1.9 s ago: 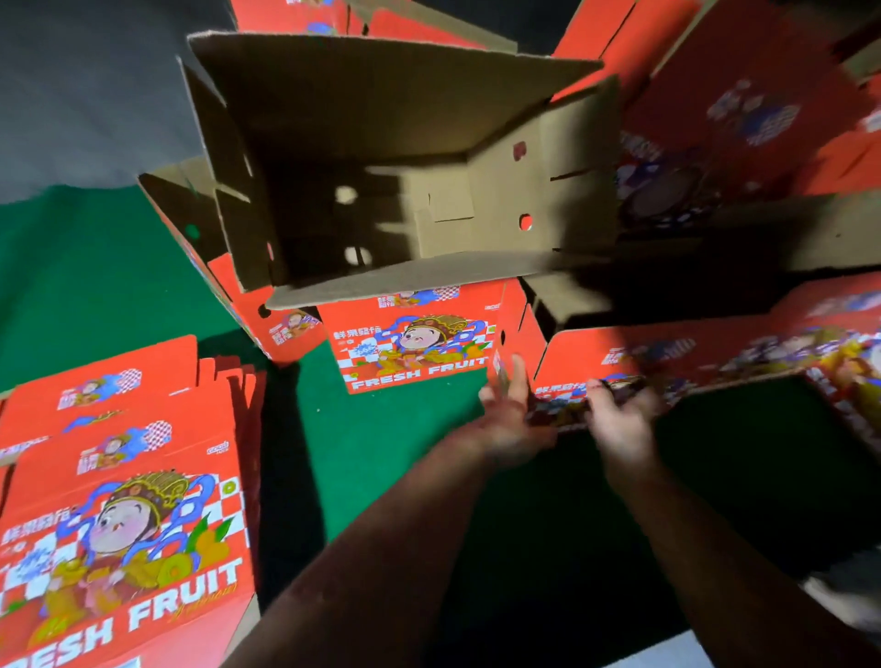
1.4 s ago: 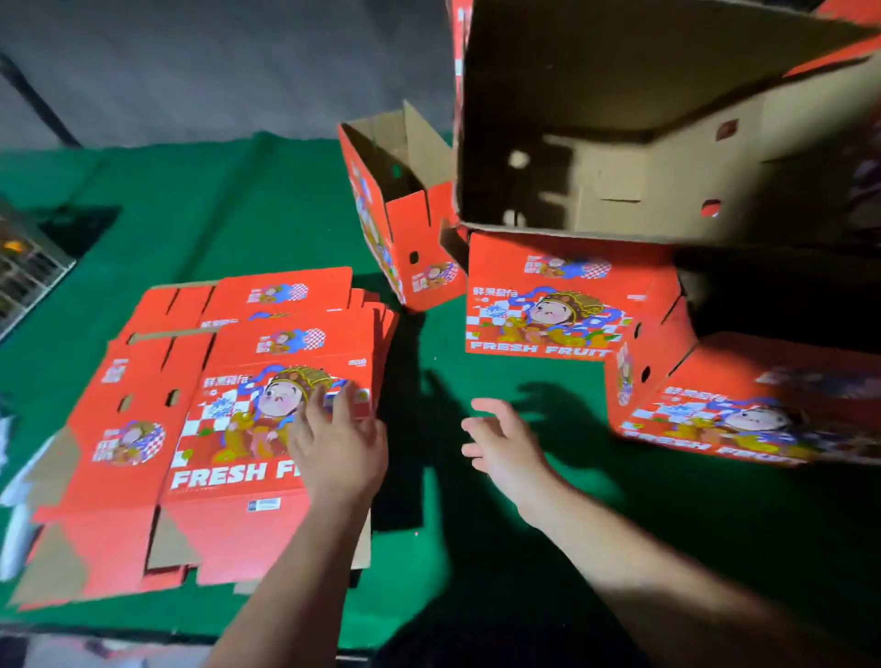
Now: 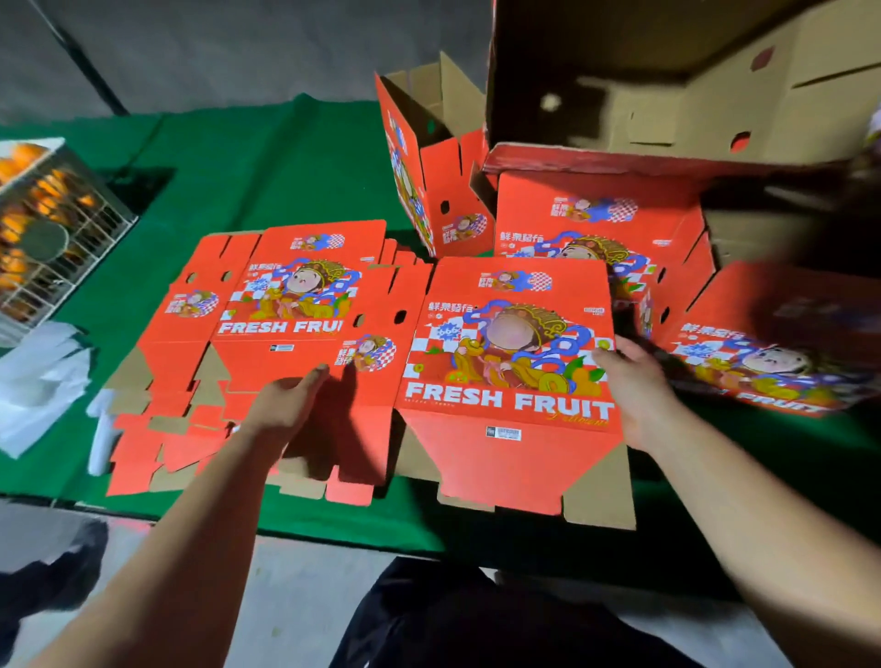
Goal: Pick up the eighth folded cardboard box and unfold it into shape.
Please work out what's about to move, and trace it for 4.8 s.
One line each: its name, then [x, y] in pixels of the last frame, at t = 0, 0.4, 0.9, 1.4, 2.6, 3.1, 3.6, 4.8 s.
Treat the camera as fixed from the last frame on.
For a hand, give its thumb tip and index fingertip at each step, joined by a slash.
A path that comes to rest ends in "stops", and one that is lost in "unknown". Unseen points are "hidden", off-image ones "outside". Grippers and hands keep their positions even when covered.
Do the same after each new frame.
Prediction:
red Fresh Fruit cardboard box: [461, 379] [489, 334] [517, 362] [554, 363] [523, 292] [551, 266] [526, 280] [524, 295]
left hand: [322, 363]/[326, 393] [363, 325]/[403, 325] [389, 294]/[446, 316] [434, 320]/[426, 316] [460, 199]/[470, 225] unknown
right hand: [589, 351]/[586, 339] [553, 320]/[563, 333] [580, 464]/[554, 328] [619, 261]/[605, 294] unknown

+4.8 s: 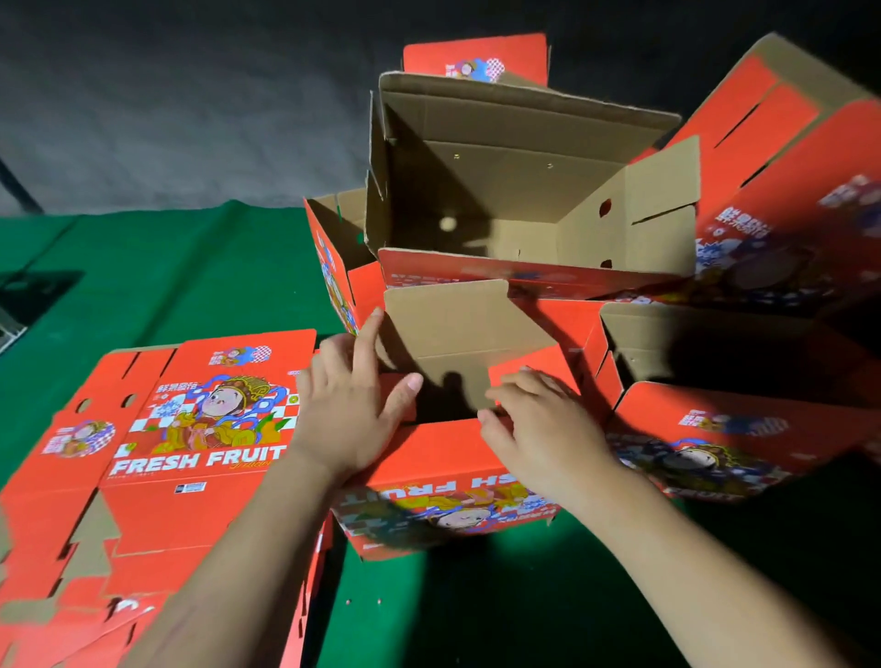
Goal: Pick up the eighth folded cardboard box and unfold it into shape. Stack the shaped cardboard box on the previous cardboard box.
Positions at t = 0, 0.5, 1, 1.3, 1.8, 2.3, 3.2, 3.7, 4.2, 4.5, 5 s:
red Fresh Fruit cardboard box: [454, 434] [469, 481] [474, 577] [445, 551] [733, 620] [870, 559] [672, 542] stops
red Fresh Fruit cardboard box: [165, 455] [165, 455] [165, 455] [165, 455] [165, 455] [165, 455] [240, 503] [329, 483] [326, 500] [320, 490] [355, 482]
left hand: [411, 374]/[374, 319] [441, 444]/[399, 381] [348, 461]/[344, 460] [385, 526]/[373, 479] [526, 594]/[525, 540] [592, 546]/[613, 525] [317, 550]/[314, 509] [159, 550]/[186, 575] [177, 617]/[194, 506] [249, 632]/[212, 494] [288, 519]/[260, 500]
right hand: [483, 409]/[490, 389] [483, 446]/[519, 368] [587, 415]/[578, 390] [576, 534]/[564, 472] [741, 631]/[754, 596] [665, 519]/[769, 549] [391, 522]/[400, 512] [457, 500]/[460, 471] [405, 579]/[425, 525] [403, 618]/[421, 521] [441, 540]/[471, 502]

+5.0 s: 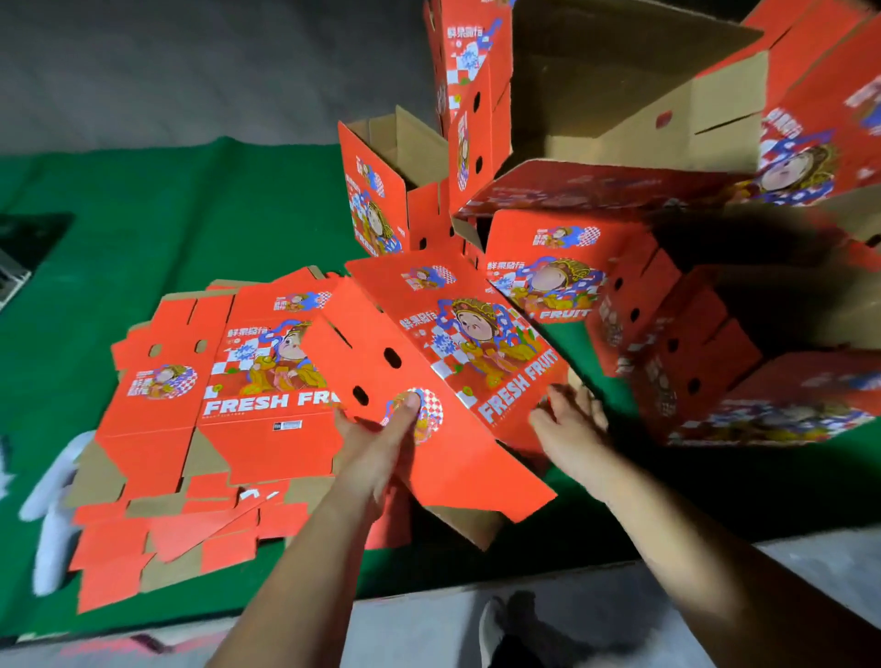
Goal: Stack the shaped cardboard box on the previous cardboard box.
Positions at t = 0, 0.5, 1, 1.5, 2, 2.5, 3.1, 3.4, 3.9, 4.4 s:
red Fresh Fruit cardboard box: [440, 379] [448, 374] [427, 351] [483, 346] [535, 329] [595, 298] [511, 316] [517, 319] [520, 315] [539, 307]
left hand: [419, 394]/[360, 397] [463, 408]/[413, 385] [356, 338]/[337, 361] [522, 378]/[441, 278] [471, 290]/[489, 265] [546, 337]/[543, 301] [395, 289]/[382, 264] [401, 295]/[396, 280] [438, 296]/[443, 236] [481, 295]/[464, 243]
right hand: [531, 414]/[546, 387] [482, 393]/[513, 342] [515, 439]/[501, 339] [547, 295]/[536, 290] [573, 273]/[576, 219] [574, 359]/[660, 277] [642, 279]/[621, 264] [630, 279]/[632, 270] [590, 284]/[589, 273] [602, 287]/[676, 215]

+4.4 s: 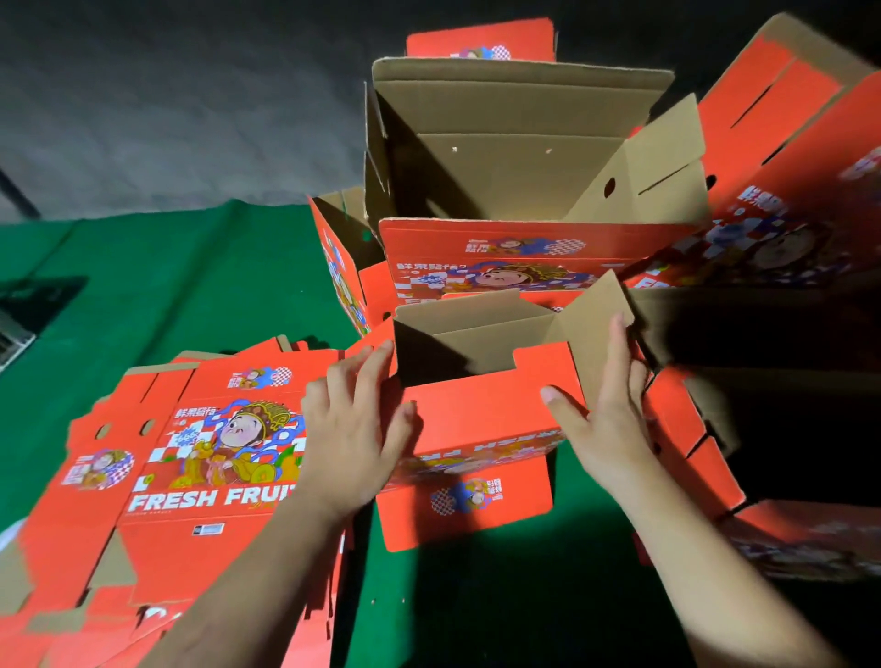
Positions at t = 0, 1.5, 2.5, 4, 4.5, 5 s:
red Fresh Fruit cardboard box: [475, 413] [473, 443] [460, 524] hidden [528, 504] [536, 509]
left hand: [400, 403]/[382, 344] [439, 402]/[389, 370] [315, 589]/[317, 520] unknown
right hand: [548, 391]/[627, 315] [531, 406]/[582, 407] [585, 594]/[587, 542] unknown

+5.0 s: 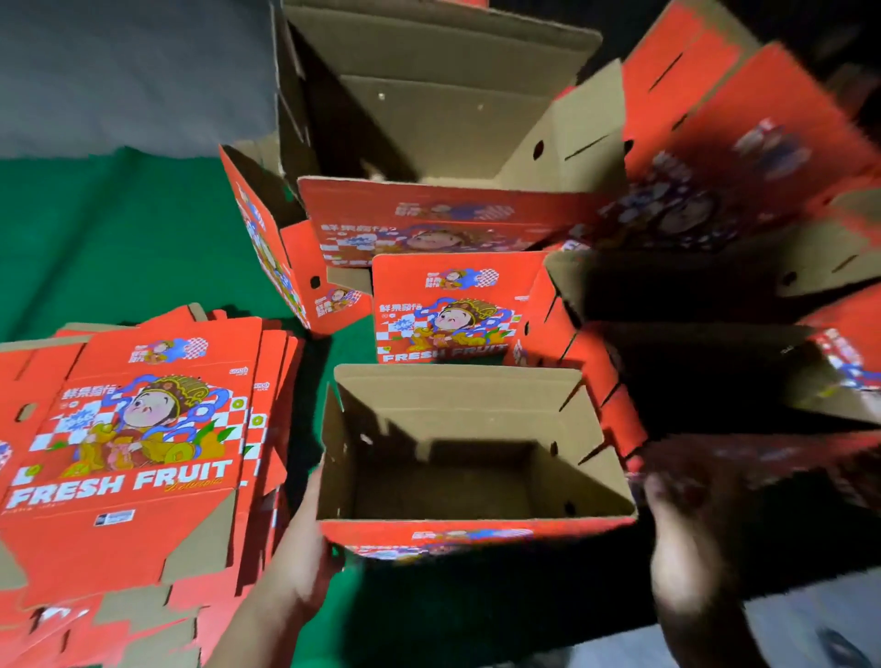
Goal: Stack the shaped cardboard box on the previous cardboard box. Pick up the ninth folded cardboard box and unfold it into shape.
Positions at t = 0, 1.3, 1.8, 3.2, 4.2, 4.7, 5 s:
red Fresh Fruit cardboard box: [468, 461] [758, 224] [709, 220] stops
red Fresh Fruit cardboard box: [110, 468] [110, 468] [110, 468] [263, 444] [410, 481] [419, 435] [388, 432]
left hand: [340, 474]/[356, 461] [605, 313]/[588, 269] [301, 400]/[311, 384] [72, 514]/[146, 485] [302, 558]/[233, 453] [270, 451]/[269, 422] [212, 412]/[199, 396]

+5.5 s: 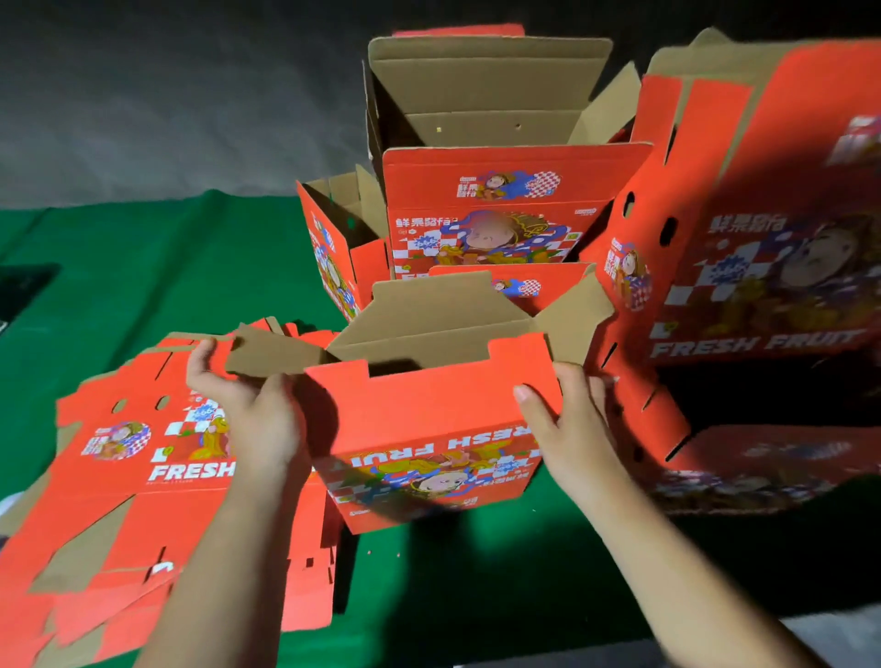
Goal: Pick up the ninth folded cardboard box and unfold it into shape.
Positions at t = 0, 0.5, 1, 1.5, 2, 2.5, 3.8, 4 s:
red Fresh Fruit cardboard box: [434, 406] [432, 404] [424, 395] [447, 422] [457, 425] [453, 383] [478, 319] [485, 321]
left hand: [282, 387]/[227, 341] [344, 409]/[374, 389] [390, 358]/[358, 295] [422, 390]/[387, 342] [333, 383]/[330, 346] [382, 445]/[363, 390] [426, 346]/[381, 337] [413, 360]/[371, 353]
right hand: [523, 391]/[545, 364] [441, 387]/[448, 309] [501, 377]/[528, 316] [462, 396]/[502, 328] [574, 330]/[559, 341] [534, 457]/[527, 425] [506, 341]/[555, 345] [497, 365]/[540, 356]

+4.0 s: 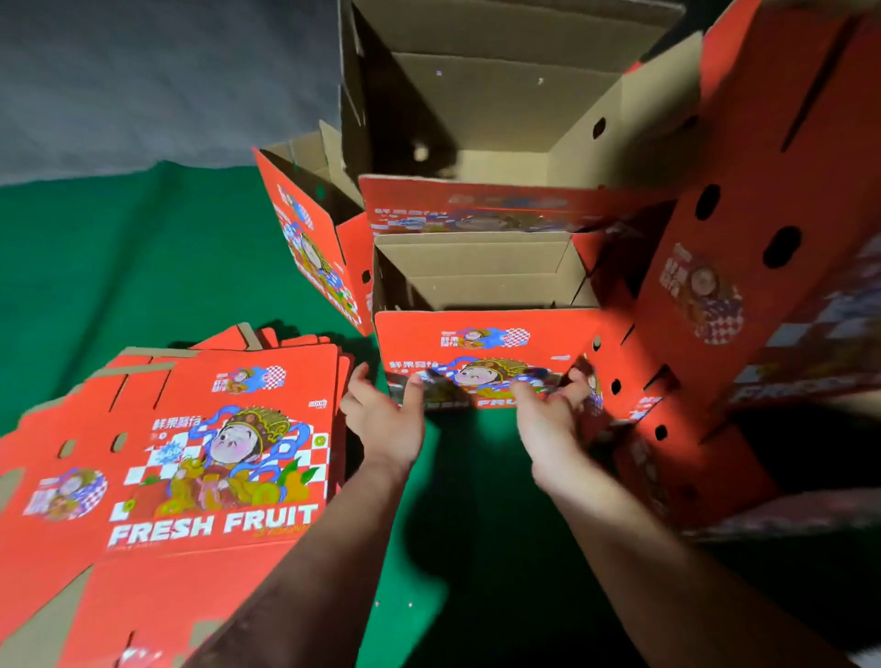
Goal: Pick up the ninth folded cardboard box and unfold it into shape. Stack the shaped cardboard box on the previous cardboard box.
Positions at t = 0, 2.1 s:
red Fresh Fruit cardboard box: [172, 503] [401, 533]
right hand: [517, 385]/[566, 371] [544, 577]/[544, 499]

